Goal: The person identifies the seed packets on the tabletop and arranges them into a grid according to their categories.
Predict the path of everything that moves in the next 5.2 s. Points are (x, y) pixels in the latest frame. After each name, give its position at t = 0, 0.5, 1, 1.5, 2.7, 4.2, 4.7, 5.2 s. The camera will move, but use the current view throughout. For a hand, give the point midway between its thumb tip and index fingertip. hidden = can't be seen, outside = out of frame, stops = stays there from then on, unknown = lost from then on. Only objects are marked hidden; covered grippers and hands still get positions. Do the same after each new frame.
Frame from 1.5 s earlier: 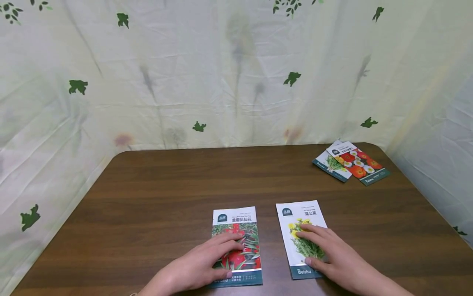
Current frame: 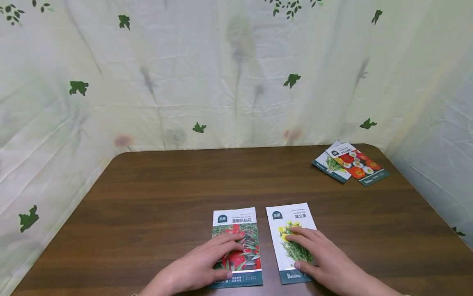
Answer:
right hand: (280, 252) (278, 253) (284, 239) (296, 219) (323, 186) (348, 165) (349, 169) (347, 171)

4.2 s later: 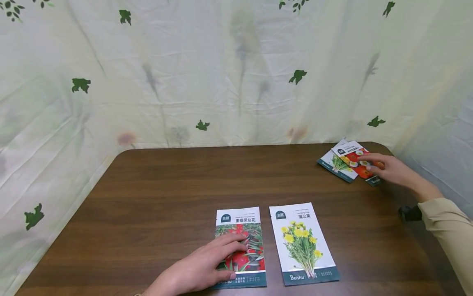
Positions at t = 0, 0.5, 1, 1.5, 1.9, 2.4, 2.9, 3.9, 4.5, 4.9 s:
red and white poppy seed packet: (361, 161) (362, 162) (361, 165) (356, 167) (352, 166) (347, 165) (342, 165) (336, 167) stops
yellow dandelion seed packet: (343, 160) (343, 160) (342, 160) (338, 159) (335, 158) (330, 157) stops
right hand: (355, 165) (355, 169) (354, 171) (345, 172) (341, 172) (335, 170) (330, 169) (327, 174) (323, 178) (323, 177)

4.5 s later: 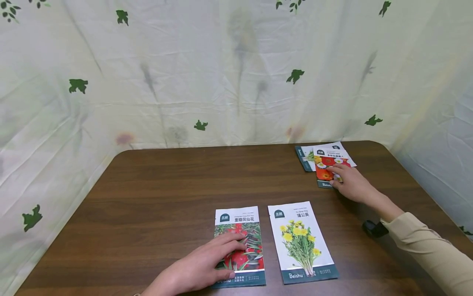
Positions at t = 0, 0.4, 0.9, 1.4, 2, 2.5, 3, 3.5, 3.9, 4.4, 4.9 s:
red and white poppy seed packet: (333, 168) (333, 167) (333, 171) (331, 174) (327, 176) (320, 177) (315, 175) (308, 175) (301, 174) (295, 173) (292, 173)
right hand: (321, 177) (321, 176) (321, 179) (322, 182) (317, 184) (312, 185) (306, 185) (300, 184) (293, 183) (287, 182) (282, 181)

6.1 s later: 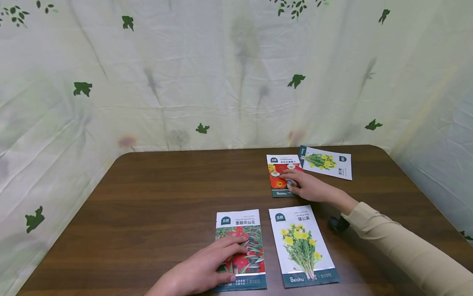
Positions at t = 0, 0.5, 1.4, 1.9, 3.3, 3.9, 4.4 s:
red and white poppy seed packet: (286, 175) (282, 175) (277, 175) (272, 175) (258, 176) (253, 176) (249, 178)
right hand: (277, 183) (274, 182) (269, 182) (263, 184) (249, 184) (244, 184) (239, 185)

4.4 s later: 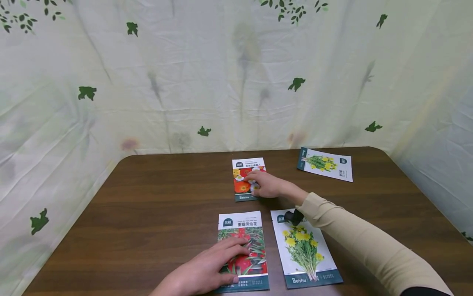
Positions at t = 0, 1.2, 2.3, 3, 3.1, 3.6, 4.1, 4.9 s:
red and white poppy seed packet: (251, 179) (241, 179) stops
right hand: (241, 187) (230, 187) (228, 181) (255, 163) (260, 161) (292, 158) (308, 157) (307, 162)

